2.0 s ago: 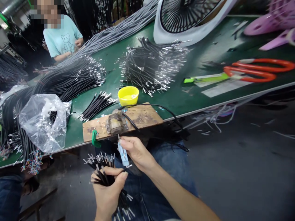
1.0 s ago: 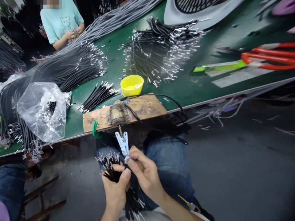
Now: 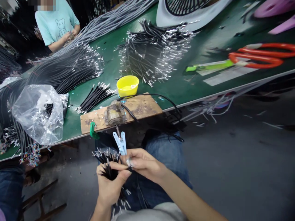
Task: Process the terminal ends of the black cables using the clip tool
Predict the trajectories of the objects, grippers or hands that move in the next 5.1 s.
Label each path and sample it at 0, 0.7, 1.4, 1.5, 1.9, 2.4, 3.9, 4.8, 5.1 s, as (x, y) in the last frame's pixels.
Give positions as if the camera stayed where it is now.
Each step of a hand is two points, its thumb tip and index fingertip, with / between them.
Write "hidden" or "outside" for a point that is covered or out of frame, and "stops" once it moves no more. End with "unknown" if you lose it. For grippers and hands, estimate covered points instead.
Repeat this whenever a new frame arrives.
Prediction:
large bundle of short black cables: (113, 178) (110, 173) (119, 184) (118, 185) (119, 184) (122, 184) (111, 177) (120, 186) (121, 184)
left hand: (129, 168)/(129, 171) (122, 160)/(123, 162) (128, 167)/(131, 173) (128, 167)/(127, 171) (119, 165)/(124, 173) (128, 165)/(129, 175) (124, 163)/(125, 164) (121, 162)/(128, 173) (126, 166)/(129, 176)
right hand: (131, 162)/(129, 165) (125, 130)/(114, 139) (121, 165)/(117, 168) (122, 162)/(119, 169) (123, 158)/(121, 167) (127, 155)/(128, 163) (132, 139)/(130, 146) (125, 154)/(123, 160) (126, 155)/(129, 164)

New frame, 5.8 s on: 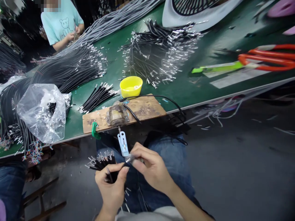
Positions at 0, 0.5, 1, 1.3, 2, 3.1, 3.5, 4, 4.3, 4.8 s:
large bundle of short black cables: (112, 181) (119, 184) (125, 185) (116, 181) (112, 172) (122, 184) (122, 186) (121, 184) (116, 181) (109, 179)
left hand: (126, 166)/(125, 167) (122, 163)/(127, 174) (121, 160)/(126, 172) (129, 168)/(127, 173) (123, 160)/(125, 166) (130, 169)/(128, 172) (120, 163)/(125, 173) (128, 166)/(131, 174) (129, 168)/(132, 171) (121, 167)/(122, 167)
right hand: (129, 155)/(131, 163) (130, 157)/(131, 166) (130, 157)/(128, 165) (131, 163)/(130, 170) (123, 132)/(115, 140) (123, 158)/(123, 168) (125, 157)/(121, 164) (130, 157)/(127, 162) (134, 163)/(131, 167) (122, 134)/(115, 142)

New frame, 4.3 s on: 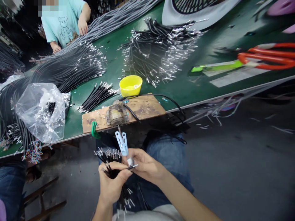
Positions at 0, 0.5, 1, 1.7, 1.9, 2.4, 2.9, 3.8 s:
large bundle of short black cables: (116, 180) (109, 178) (112, 177) (123, 185) (124, 187) (122, 186) (123, 185) (115, 181)
left hand: (129, 167)/(132, 170) (121, 166)/(122, 166) (124, 164)/(126, 166) (130, 168)/(128, 172) (127, 165)/(127, 168) (126, 165)/(131, 175) (129, 166)/(135, 177) (127, 166)/(129, 167)
right hand: (134, 162)/(131, 166) (122, 133)/(115, 141) (134, 134)/(124, 140) (127, 158)/(128, 168) (130, 155)/(130, 163) (127, 156)/(125, 160) (129, 159)/(130, 162) (131, 156)/(130, 149)

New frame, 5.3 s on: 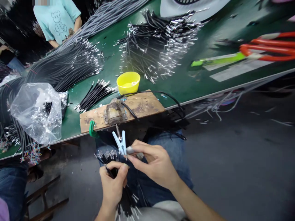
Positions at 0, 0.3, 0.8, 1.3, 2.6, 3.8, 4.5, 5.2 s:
large bundle of short black cables: (119, 183) (120, 183) (120, 184) (113, 179) (117, 183) (117, 182) (108, 176) (116, 182)
left hand: (125, 164)/(128, 171) (121, 164)/(126, 173) (122, 163)/(127, 172) (128, 170)/(127, 171) (128, 168)/(132, 171) (126, 165)/(129, 170) (121, 163)/(121, 163) (123, 164)/(127, 161)
right hand: (127, 154)/(124, 155) (132, 154)/(127, 154) (132, 157)/(127, 156) (125, 150)/(131, 157) (117, 164)/(116, 168) (128, 157)/(126, 162) (119, 133)/(112, 141) (122, 160)/(123, 163)

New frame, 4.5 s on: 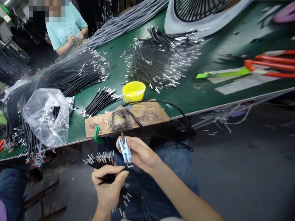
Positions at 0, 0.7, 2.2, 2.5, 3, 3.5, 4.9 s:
large bundle of short black cables: (112, 183) (120, 189) (120, 190) (117, 185) (112, 185) (115, 183) (123, 190)
left hand: (125, 170)/(126, 171) (127, 171)/(131, 169) (129, 173)/(136, 176) (131, 173)/(134, 174) (122, 172)/(126, 171) (126, 170)/(129, 171) (129, 170)/(132, 182)
right hand: (126, 140)/(118, 147) (127, 168)/(128, 171) (132, 167)/(132, 172) (132, 168)/(131, 169) (127, 139)/(117, 146) (139, 134)/(122, 144) (129, 163)/(132, 172)

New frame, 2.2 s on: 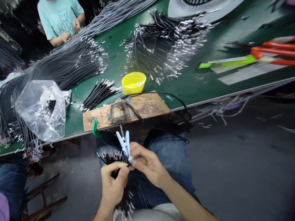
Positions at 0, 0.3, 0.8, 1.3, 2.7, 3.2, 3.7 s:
large bundle of short black cables: (118, 182) (115, 177) (111, 177) (113, 175) (121, 181) (115, 175) (108, 174)
left hand: (127, 165)/(134, 168) (129, 165)/(132, 166) (120, 164)/(124, 163) (124, 162)/(127, 163) (127, 162)/(130, 173) (126, 163)/(129, 165) (123, 166)/(124, 166)
right hand: (130, 159)/(131, 164) (130, 161)/(129, 161) (126, 131)/(115, 139) (138, 126)/(120, 137) (127, 155)/(130, 164) (126, 158)/(124, 160) (120, 130)/(120, 143)

